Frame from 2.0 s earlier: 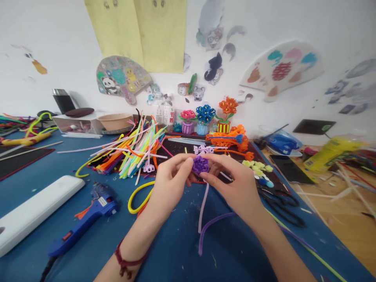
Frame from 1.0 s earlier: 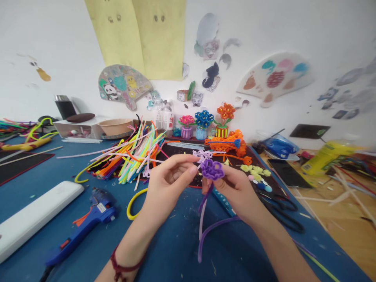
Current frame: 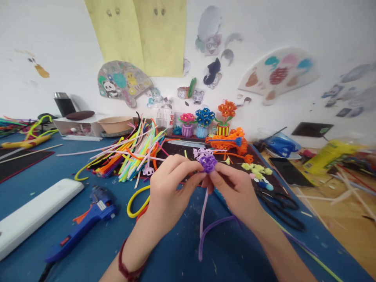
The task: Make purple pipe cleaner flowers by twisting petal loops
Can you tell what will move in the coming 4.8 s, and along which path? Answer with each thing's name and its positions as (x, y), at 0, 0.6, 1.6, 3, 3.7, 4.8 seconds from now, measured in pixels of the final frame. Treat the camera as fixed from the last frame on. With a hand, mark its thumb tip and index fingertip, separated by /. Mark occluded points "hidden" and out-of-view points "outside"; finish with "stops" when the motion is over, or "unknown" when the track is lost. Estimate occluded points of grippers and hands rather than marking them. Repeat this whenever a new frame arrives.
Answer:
dark purple pipe cleaner flower: (207, 162) (206, 168) (207, 167) (207, 174) (207, 171) (206, 171)
left hand: (202, 173)/(203, 172) (200, 173)/(207, 178) (204, 176)/(206, 164) (198, 174)/(206, 180) (206, 177)/(206, 175) (203, 175)/(204, 177)
right hand: (208, 170)/(203, 185) (206, 174)/(208, 195) (212, 169)/(216, 189) (207, 177)/(217, 199) (207, 175)/(211, 196) (206, 178)/(206, 193)

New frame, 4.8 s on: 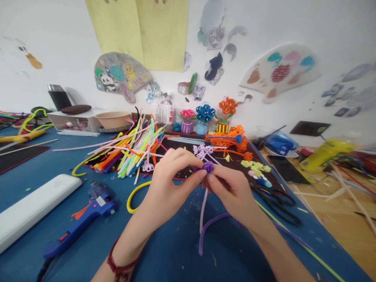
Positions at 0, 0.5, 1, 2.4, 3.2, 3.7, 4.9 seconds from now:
dark purple pipe cleaner flower: (208, 168) (205, 165) (214, 169) (214, 173) (210, 163) (207, 166) (207, 165)
left hand: (205, 171)/(206, 173) (209, 175)/(208, 164) (208, 171)/(205, 176) (219, 188)/(209, 160) (205, 172)/(211, 168) (199, 167)/(204, 168) (205, 167)/(204, 168)
right hand: (208, 175)/(207, 190) (207, 170)/(202, 181) (214, 168)/(204, 175) (210, 174)/(209, 185) (211, 171)/(211, 186) (206, 171)/(205, 188) (207, 173)/(208, 190)

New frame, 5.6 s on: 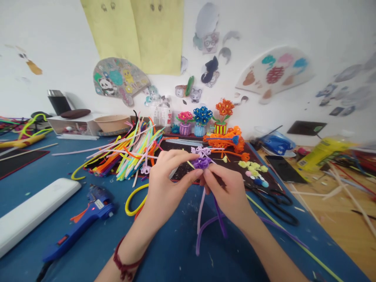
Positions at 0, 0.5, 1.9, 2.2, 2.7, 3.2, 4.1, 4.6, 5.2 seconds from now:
dark purple pipe cleaner flower: (202, 163) (210, 175) (215, 170) (215, 168) (216, 169) (216, 170) (214, 172) (216, 168) (202, 171)
left hand: (200, 171)/(201, 159) (216, 192)/(211, 166) (213, 178)/(208, 181) (208, 177)/(202, 171) (207, 182)/(212, 176) (202, 181)/(212, 176) (200, 180)/(208, 174) (205, 179)/(205, 166) (201, 173)/(203, 172)
right hand: (204, 170)/(204, 187) (204, 175)/(196, 176) (216, 168)/(207, 178) (213, 168)/(206, 177) (211, 168)/(205, 177) (214, 169)/(206, 178) (217, 172)/(207, 180) (210, 169)/(208, 177) (199, 176)/(191, 176)

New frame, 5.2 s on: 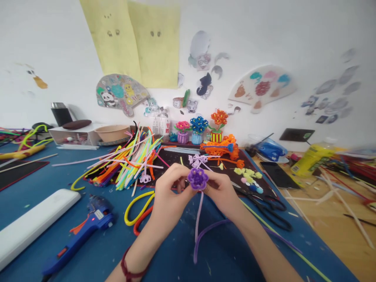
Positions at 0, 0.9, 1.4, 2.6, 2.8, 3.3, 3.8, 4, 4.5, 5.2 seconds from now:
dark purple pipe cleaner flower: (198, 179) (195, 182) (198, 186) (186, 174) (175, 165) (174, 167) (207, 165) (210, 160) (200, 162) (245, 149)
left hand: (198, 182)/(199, 180) (193, 179)/(198, 179) (197, 182)/(202, 184) (193, 179)/(189, 174) (184, 171)/(181, 169) (186, 168)/(183, 165) (195, 194)/(191, 198) (180, 187)/(179, 189) (81, 244)/(73, 251) (214, 193)/(219, 194)
right hand: (196, 184)/(189, 184) (199, 193)/(194, 172) (191, 199)/(191, 179) (190, 186)/(190, 190) (193, 185)/(192, 190) (201, 166)/(196, 165) (220, 148)/(220, 151) (227, 147)/(226, 147) (221, 147)/(217, 150) (281, 133)/(277, 136)

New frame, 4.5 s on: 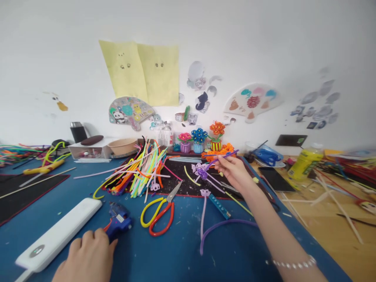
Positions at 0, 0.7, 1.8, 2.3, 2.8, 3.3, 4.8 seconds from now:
dark purple pipe cleaner flower: (202, 171) (238, 158) (213, 148) (206, 154) (203, 155) (201, 160) (209, 155)
blue lighter: (220, 207) (220, 207) (204, 165) (195, 169) (193, 170) (193, 169) (200, 169)
left hand: (111, 241)/(105, 248) (216, 197)/(220, 197) (205, 163)/(206, 169) (195, 161)/(198, 176) (193, 163)/(195, 175) (194, 162)/(196, 174) (202, 165)/(203, 181)
right hand: (219, 158)/(216, 160) (263, 145)/(263, 148) (228, 131)/(226, 134) (222, 134)/(220, 140) (220, 134)/(218, 140) (215, 137)/(213, 143) (221, 133)/(221, 139)

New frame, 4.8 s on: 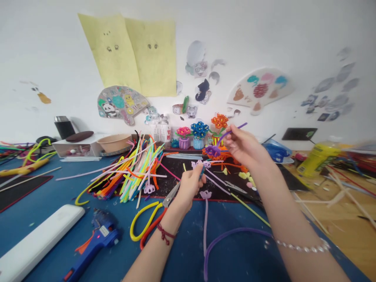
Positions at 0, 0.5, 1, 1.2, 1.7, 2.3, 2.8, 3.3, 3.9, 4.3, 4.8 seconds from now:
dark purple pipe cleaner flower: (213, 151) (232, 137) (203, 145) (187, 155) (171, 153) (189, 162) (182, 152) (181, 156) (181, 159) (173, 157) (169, 156)
blue lighter: (203, 169) (197, 176) (192, 192) (190, 200) stops
light purple pipe cleaner flower: (197, 165) (197, 165) (197, 165) (197, 165) (197, 165) (199, 166) (193, 143) (189, 150) (192, 156) (184, 150) (176, 148)
left hand: (204, 164)/(205, 183) (199, 178)/(194, 180) (207, 166)/(200, 150) (193, 159)/(192, 153) (180, 154)/(183, 159) (193, 163)/(196, 176) (184, 159)/(189, 160) (185, 161)/(186, 161) (188, 163)/(186, 164) (185, 160)/(182, 159) (184, 159)/(182, 160)
right hand: (228, 123)/(228, 131) (229, 126)/(235, 128) (210, 140)/(213, 138) (194, 150)/(196, 147) (207, 155)/(207, 159) (206, 166)/(205, 164) (196, 155)/(197, 157) (185, 161)/(184, 162) (190, 162)/(185, 162) (194, 159)/(194, 161) (203, 178)/(206, 174)

